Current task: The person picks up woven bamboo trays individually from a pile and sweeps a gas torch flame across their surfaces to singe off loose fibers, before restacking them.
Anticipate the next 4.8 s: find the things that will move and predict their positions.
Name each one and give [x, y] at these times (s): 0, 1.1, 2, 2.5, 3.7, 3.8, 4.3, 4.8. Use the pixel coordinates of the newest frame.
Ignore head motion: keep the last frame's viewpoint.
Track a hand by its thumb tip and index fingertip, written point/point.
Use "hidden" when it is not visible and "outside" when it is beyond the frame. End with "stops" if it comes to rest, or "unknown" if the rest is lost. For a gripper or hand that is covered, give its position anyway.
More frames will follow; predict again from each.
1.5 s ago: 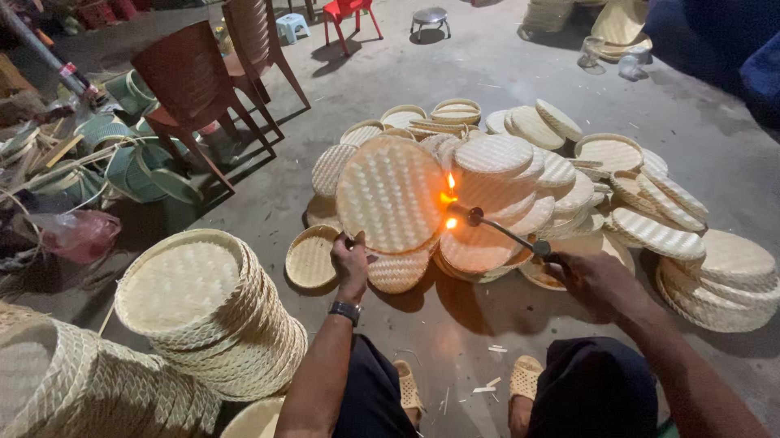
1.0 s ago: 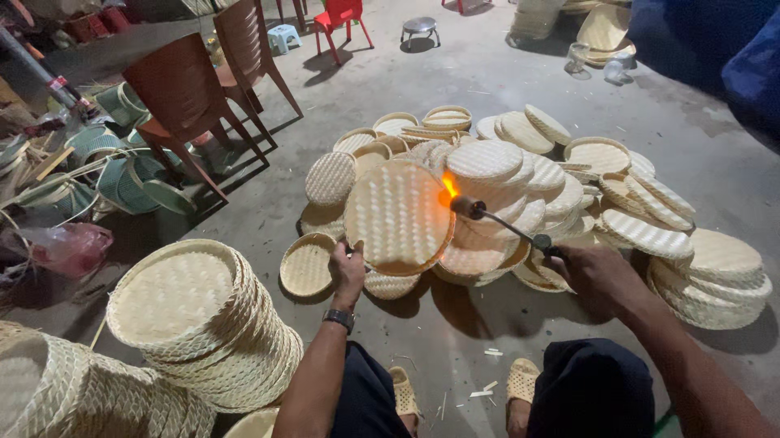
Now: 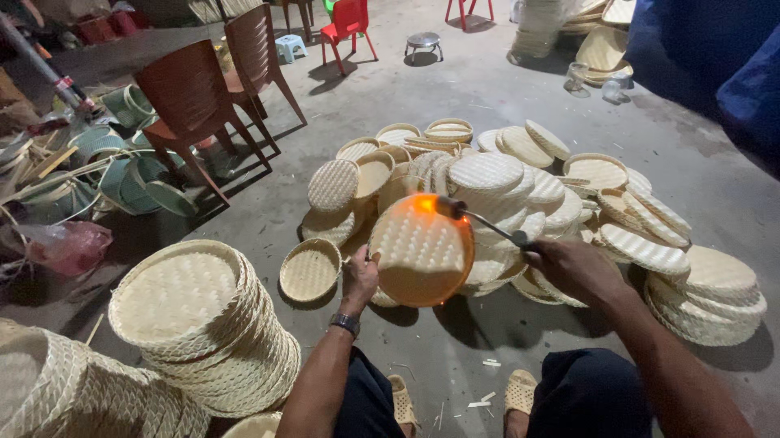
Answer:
round woven bamboo tray: [420, 249] [411, 219] [491, 266] [495, 320] [366, 218] [366, 218] [384, 226] [375, 226]
gas torch with black nozzle: [495, 229] [478, 253] [555, 181] [490, 223] [470, 278] [478, 258] [464, 272] [494, 270]
left hand: [376, 254]/[373, 249] [374, 246]/[375, 246] [490, 342]/[478, 317] [463, 275]/[465, 250] [318, 249]/[315, 238] [317, 249]/[314, 237] [331, 246]/[334, 238] [322, 247]/[321, 243]
right hand: [529, 257]/[528, 256] [513, 286]/[510, 281] [563, 247]/[562, 239] [528, 278]/[529, 270] [511, 307]/[508, 302] [519, 300]/[515, 290] [509, 302]/[502, 287] [539, 305]/[530, 295]

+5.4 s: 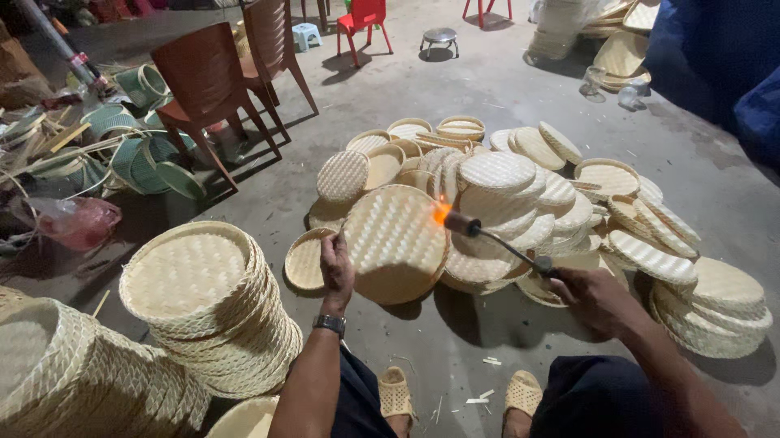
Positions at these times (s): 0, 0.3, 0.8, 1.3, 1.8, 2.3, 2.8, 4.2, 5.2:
round woven bamboo tray: [394, 243] [403, 253] [413, 254] [420, 277] [404, 297] [428, 273] [409, 251] [399, 224] [397, 221]
gas torch with black nozzle: [512, 248] [508, 242] [495, 244] [508, 232] [556, 247] [503, 267] [513, 250] [473, 269] [486, 250]
left hand: [341, 236]/[343, 237] [353, 238]/[355, 238] [362, 240]/[364, 240] [383, 249]/[378, 237] [406, 270]/[413, 258] [399, 259]/[404, 248] [360, 258]/[377, 244] [359, 244]/[368, 233] [348, 252]/[356, 239]
right hand: [551, 284]/[544, 280] [545, 276]/[539, 269] [529, 275]/[519, 264] [547, 274]/[540, 261] [598, 298]/[595, 286] [551, 301]/[537, 292] [546, 289]/[539, 281] [523, 309]/[507, 292] [536, 284]/[523, 276]

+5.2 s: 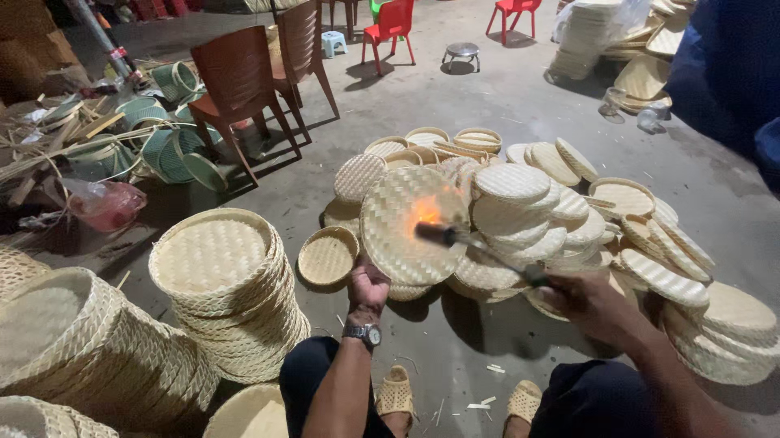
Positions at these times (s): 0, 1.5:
round woven bamboo tray: [413, 225] [399, 217]
gas torch with black nozzle: [500, 258] [531, 270]
right hand: [548, 294]/[536, 286] [567, 312]/[562, 310]

